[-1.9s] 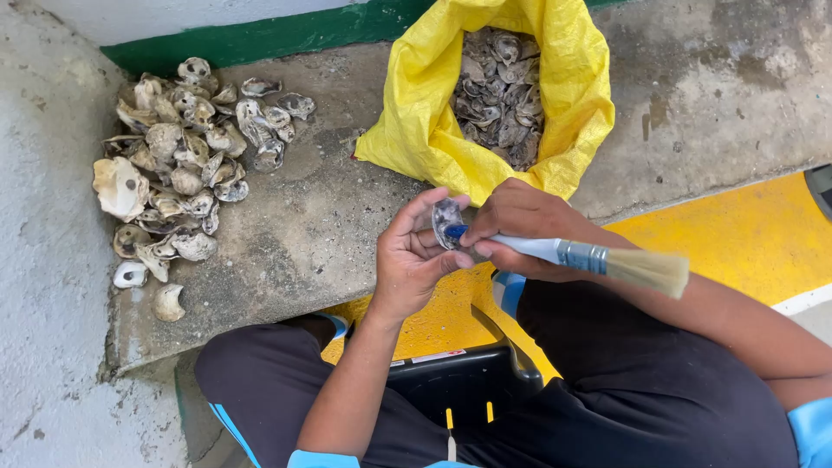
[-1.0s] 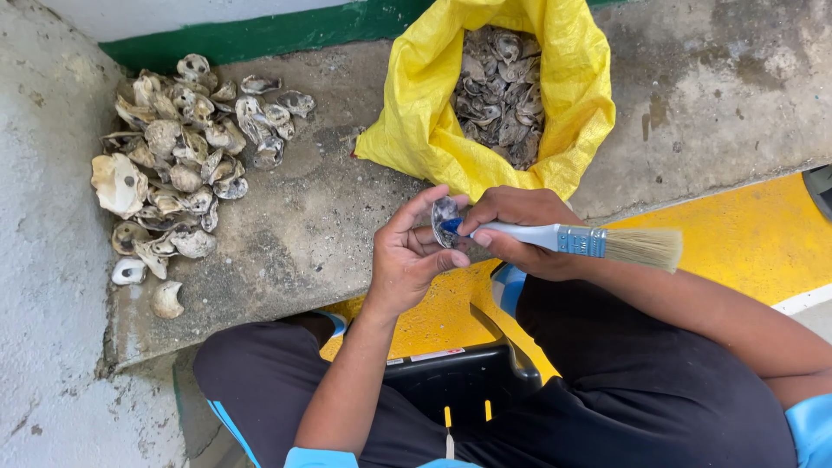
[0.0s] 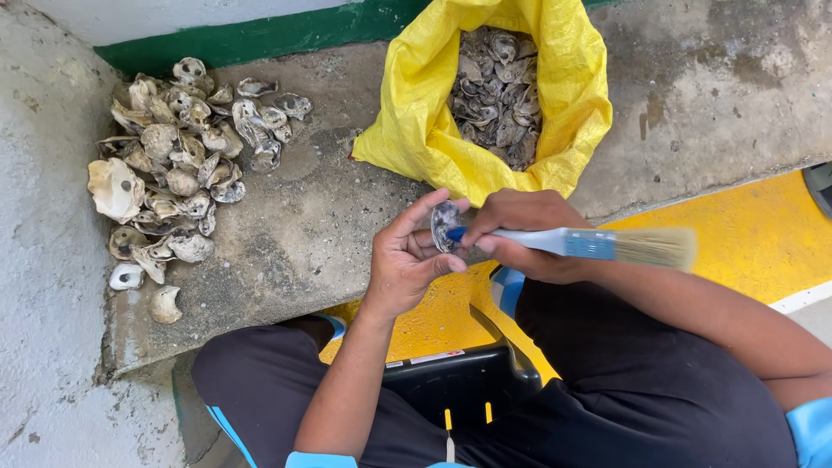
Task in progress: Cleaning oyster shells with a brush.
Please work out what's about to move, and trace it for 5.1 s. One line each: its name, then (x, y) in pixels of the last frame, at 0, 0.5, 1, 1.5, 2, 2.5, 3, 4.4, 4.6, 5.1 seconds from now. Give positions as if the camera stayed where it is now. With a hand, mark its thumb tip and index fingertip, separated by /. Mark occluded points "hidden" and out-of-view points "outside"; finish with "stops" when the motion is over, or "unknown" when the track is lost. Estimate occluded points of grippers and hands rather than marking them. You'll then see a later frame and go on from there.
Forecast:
paintbrush with white and blue handle: (575, 243) (567, 251) (561, 247) (603, 233) (572, 248) (561, 250) (446, 215) (450, 196) (447, 211) (447, 220)
small gray oyster shell: (445, 226) (444, 223) (445, 223) (451, 227) (443, 212) (412, 197) (381, 184) (357, 178) (383, 186) (383, 186)
left hand: (462, 263)/(445, 192) (465, 262)/(446, 190) (465, 255)/(446, 190) (472, 260)/(453, 193) (458, 245)/(438, 180) (381, 191)/(382, 161) (379, 203)/(373, 182) (346, 185)/(343, 151) (388, 194)/(385, 159) (386, 191)/(383, 158)
right hand: (485, 246)/(475, 242) (473, 253)/(463, 245) (473, 252)/(462, 247) (497, 229)/(483, 229) (480, 242)/(466, 216) (476, 237)/(463, 208) (473, 255)/(512, 263) (478, 236)/(453, 186) (476, 242)/(448, 198) (482, 254)/(449, 212)

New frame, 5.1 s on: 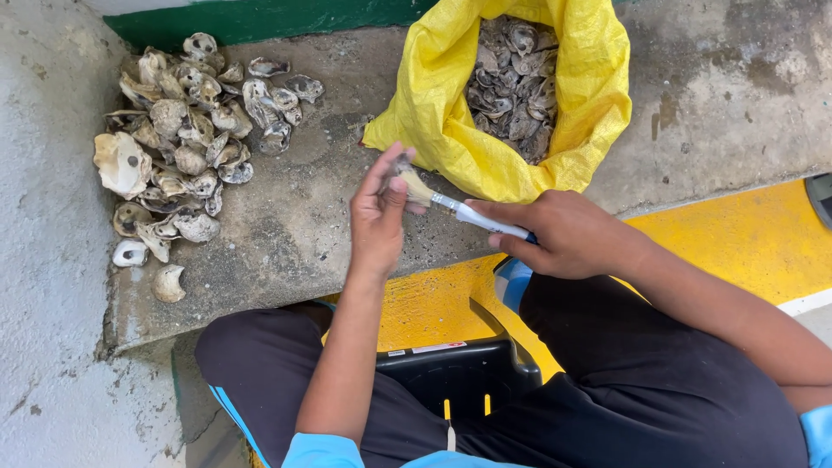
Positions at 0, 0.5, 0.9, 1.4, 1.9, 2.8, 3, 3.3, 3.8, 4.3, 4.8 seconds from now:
paintbrush with white and blue handle: (463, 211) (461, 208) (473, 182) (470, 199) (473, 192) (470, 180) (473, 184) (475, 168) (487, 167) (479, 181) (448, 213)
small gray oyster shell: (398, 173) (391, 170) (400, 177) (390, 166) (384, 165) (397, 176) (394, 171) (403, 173) (418, 180) (387, 194) (376, 198)
left hand: (401, 178)/(398, 145) (397, 179)/(392, 144) (388, 179)/(372, 138) (384, 178)/(379, 146) (375, 175)/(371, 142) (386, 185)/(380, 151) (381, 181)/(373, 149) (390, 185)/(387, 155) (396, 184)/(399, 153) (356, 173)/(381, 170) (366, 176)/(394, 141)
right hand: (497, 246)/(466, 202) (496, 243)/(468, 199) (503, 225)/(481, 179) (505, 238)/(476, 194) (509, 231)/(482, 189) (498, 223)/(484, 183) (508, 223)/(488, 185) (500, 213)/(489, 172) (513, 211)/(502, 165) (511, 221)/(494, 181) (488, 240)/(461, 210)

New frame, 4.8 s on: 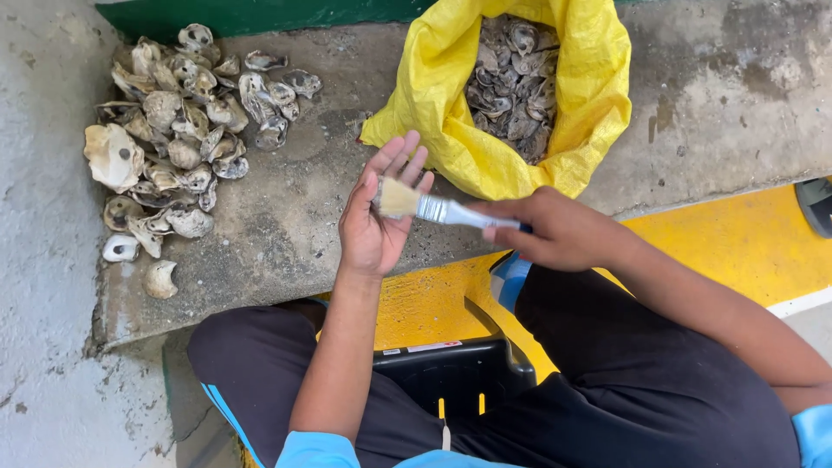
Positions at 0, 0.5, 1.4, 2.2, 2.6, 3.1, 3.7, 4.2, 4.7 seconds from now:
paintbrush with white and blue handle: (451, 212) (451, 219) (442, 231) (413, 285) (414, 208) (458, 196) (443, 216) (438, 196) (472, 151)
small gray oyster shell: (378, 196) (378, 190) (386, 175) (372, 184) (369, 180) (363, 188) (347, 192) stops
left hand: (369, 174)/(397, 138) (361, 167)/(368, 135) (316, 192)/(366, 152) (371, 173)/(364, 160) (378, 182)/(362, 167) (345, 184)/(367, 136) (317, 168)/(354, 192) (310, 168)/(351, 187) (315, 170)/(359, 188)
right hand: (491, 240)/(464, 209) (494, 246)/(469, 218) (480, 255)/(466, 237) (456, 290)/(440, 277) (455, 254)/(459, 239) (484, 224)/(463, 197) (480, 243)/(456, 216) (493, 214)/(476, 175) (506, 195)/(507, 173)

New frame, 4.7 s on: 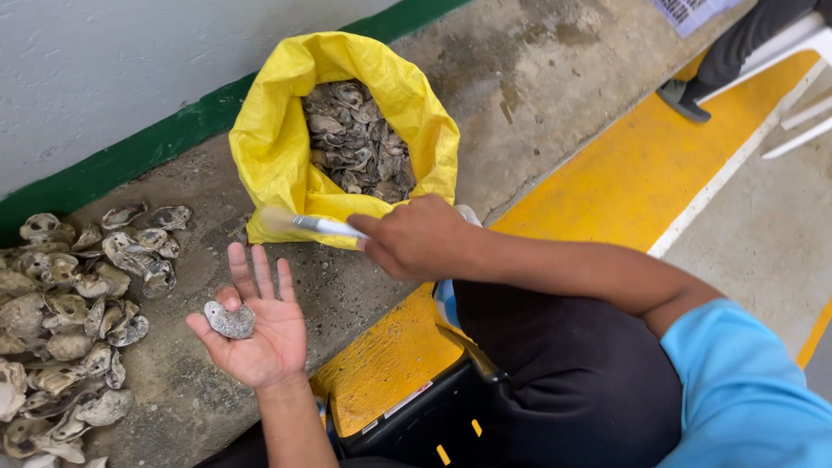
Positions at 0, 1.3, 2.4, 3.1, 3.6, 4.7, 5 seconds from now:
paintbrush with white and blue handle: (324, 226) (329, 223) (341, 293) (331, 287) (334, 258) (328, 260) (333, 232)
small gray oyster shell: (229, 319) (244, 315) (271, 301) (262, 303) stops
left hand: (187, 316)/(234, 313) (203, 314)/(250, 304) (244, 300)/(258, 253) (234, 306)/(246, 253) (234, 304)/(250, 252) (233, 300)/(259, 247) (230, 303)/(263, 244)
right hand: (372, 248)/(368, 226) (369, 235)/(371, 217) (374, 294)/(369, 284) (372, 296)/(372, 284) (376, 267)/(378, 246) (379, 279)/(374, 263) (379, 262)/(381, 248)

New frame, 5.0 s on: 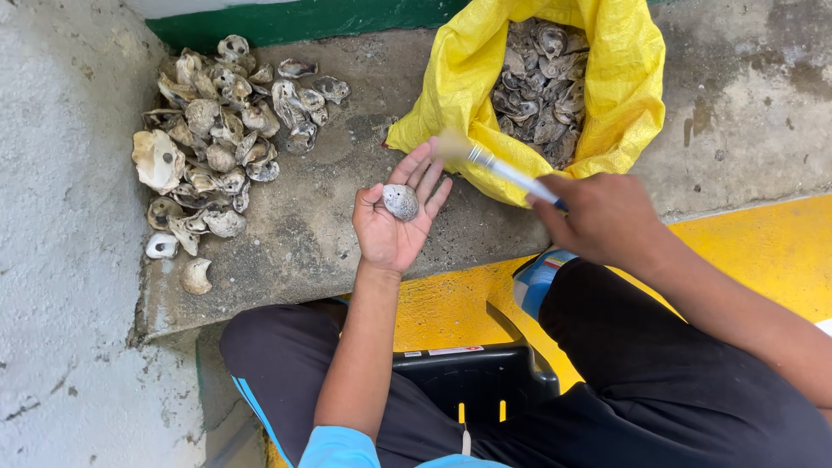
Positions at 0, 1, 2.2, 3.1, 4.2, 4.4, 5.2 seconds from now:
paintbrush with white and blue handle: (497, 166) (510, 158) (498, 164) (485, 183) (482, 288) (474, 285) (477, 277)
small gray oyster shell: (400, 202) hidden (426, 198) (381, 201) (212, 161) stops
left hand: (376, 184)/(424, 145) (421, 185)/(437, 163) (451, 202)/(441, 172) (395, 212)/(385, 163) (496, 123)/(489, 94) (496, 118)/(501, 98) (469, 132)/(496, 121)
right hand: (528, 216)/(532, 204) (537, 200)/(544, 195) (534, 204)/(548, 202) (520, 212)/(527, 211) (505, 284)/(507, 283) (499, 286)/(499, 288) (497, 281)/(494, 286)

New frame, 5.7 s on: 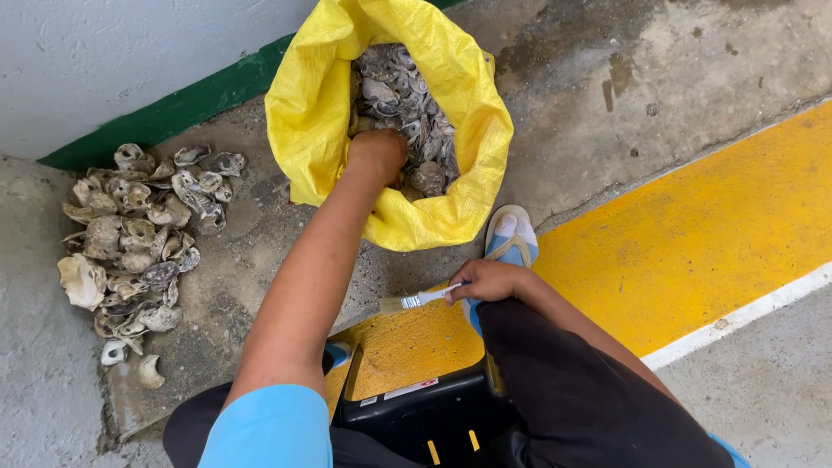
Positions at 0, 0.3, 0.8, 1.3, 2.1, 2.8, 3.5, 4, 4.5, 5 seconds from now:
paintbrush with white and blue handle: (425, 298) (426, 298) (425, 284) (427, 276) (433, 273) (356, 320) (344, 315) (363, 297) (360, 312) (362, 295)
white oyster shell with dark spot: hidden hidden (353, 155) (346, 165) (336, 201) (320, 289) (338, 302) stops
small white oyster shell: hidden hidden (370, 171) (373, 174) (379, 206) stops
left hand: (391, 163)/(392, 152) (395, 158)/(395, 148) (358, 174)/(356, 168) (352, 176)/(341, 173) (341, 233)/(337, 221) (346, 309)/(304, 272) (364, 325)/(315, 276) (366, 325)/(312, 271) stops
right hand: (448, 303)/(447, 302) (450, 300)/(451, 302) (450, 292)/(446, 293) (452, 286)/(452, 290) (458, 284)/(448, 277) (376, 340)/(356, 316) (344, 335)/(332, 329) (358, 300)/(336, 301) (362, 327)/(343, 329) (356, 300)/(334, 297)

